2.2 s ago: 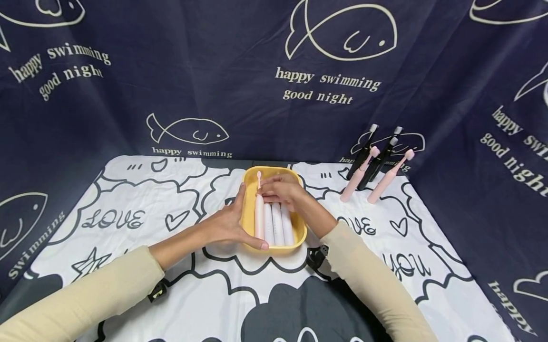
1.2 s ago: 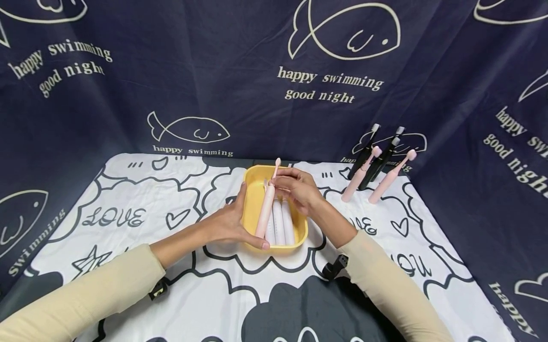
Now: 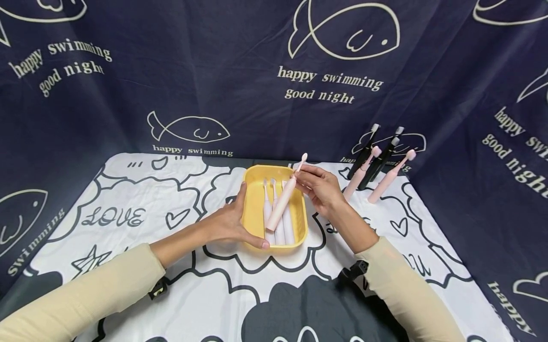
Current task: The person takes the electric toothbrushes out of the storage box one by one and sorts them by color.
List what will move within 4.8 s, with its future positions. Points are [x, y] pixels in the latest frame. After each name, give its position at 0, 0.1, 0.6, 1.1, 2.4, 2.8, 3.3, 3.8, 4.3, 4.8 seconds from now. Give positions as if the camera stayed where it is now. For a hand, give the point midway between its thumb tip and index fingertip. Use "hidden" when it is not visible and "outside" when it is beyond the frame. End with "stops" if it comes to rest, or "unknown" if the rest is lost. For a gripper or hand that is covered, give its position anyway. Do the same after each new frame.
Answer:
pink electric toothbrush: [287, 194] [289, 194] [297, 197] [308, 198] [331, 203] [338, 202] [350, 195] [364, 190] [374, 186] [379, 186]
right hand: [302, 170] [304, 170] [313, 171] [321, 172] [345, 177] [352, 176] [367, 175] [382, 174] [391, 173] [394, 173]

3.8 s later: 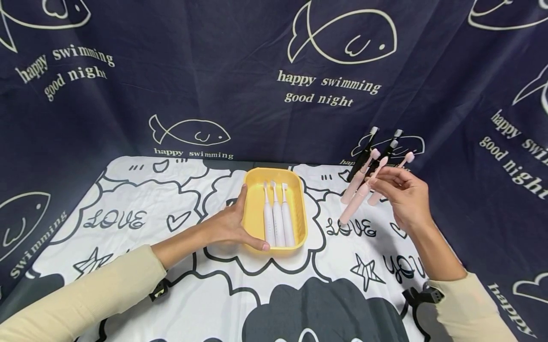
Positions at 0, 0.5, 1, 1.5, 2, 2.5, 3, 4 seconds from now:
pink electric toothbrush: [363, 192] [373, 188] [379, 188] stops
right hand: [380, 176] [390, 175] [393, 175] [393, 176] [391, 179] [392, 181] [393, 183] [392, 199]

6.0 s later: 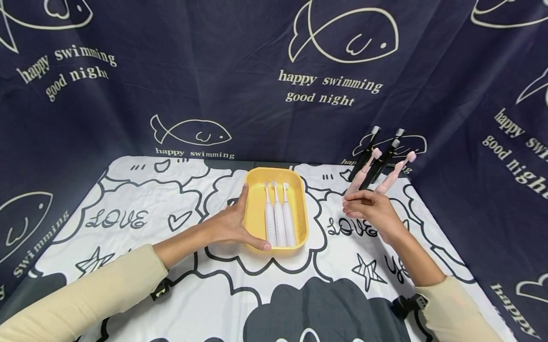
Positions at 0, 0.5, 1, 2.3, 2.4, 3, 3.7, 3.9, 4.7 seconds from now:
right hand: [351, 202] [343, 199] [334, 195] [306, 194] [305, 194] [296, 196] [288, 195] [289, 195] [291, 203]

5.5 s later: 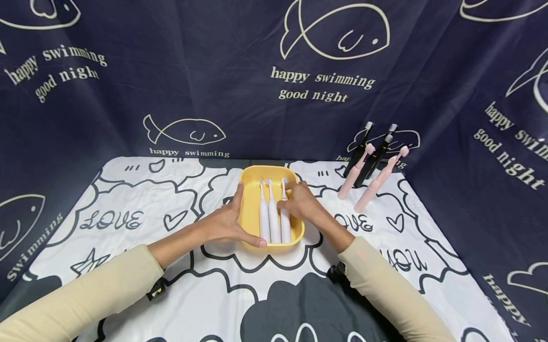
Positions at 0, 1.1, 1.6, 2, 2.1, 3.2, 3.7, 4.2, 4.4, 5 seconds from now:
white electric toothbrush: [285, 211] [291, 203] [293, 194] [293, 191] [293, 191] [301, 182] [307, 178] [318, 175] [322, 176] [332, 181]
right hand: [287, 196] [295, 181] [298, 172] [296, 170] [295, 170] [308, 163] [317, 159] [330, 156] [334, 157] [342, 166]

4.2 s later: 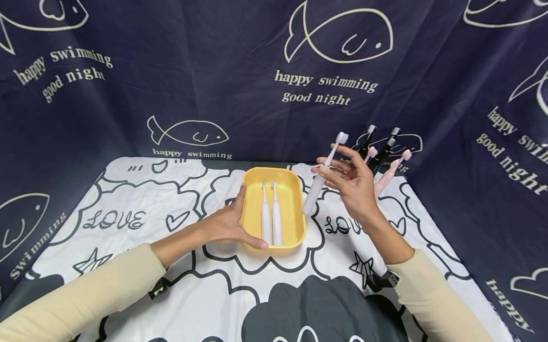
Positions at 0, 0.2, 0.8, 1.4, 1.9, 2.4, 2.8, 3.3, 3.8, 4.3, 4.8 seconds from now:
white electric toothbrush: [321, 177] [325, 178] [335, 183] [348, 184] [366, 182] [391, 181] [412, 181] [424, 177] [419, 175] stops
right hand: [333, 158] [337, 160] [344, 169] [358, 172] [378, 168] [404, 168] [429, 168] [441, 165] [432, 164] [429, 160] [427, 162]

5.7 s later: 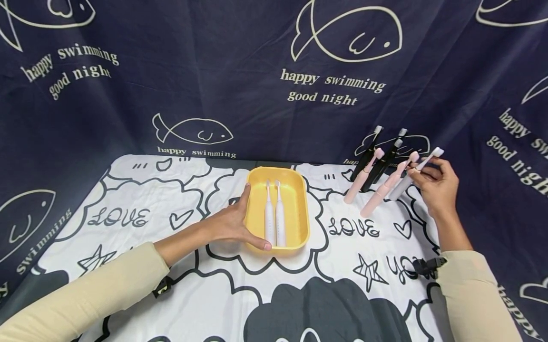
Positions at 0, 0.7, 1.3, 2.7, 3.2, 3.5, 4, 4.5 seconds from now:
right hand: [423, 167] [418, 176] [413, 187] [382, 222] [371, 227] [365, 224] [354, 215] [346, 207]

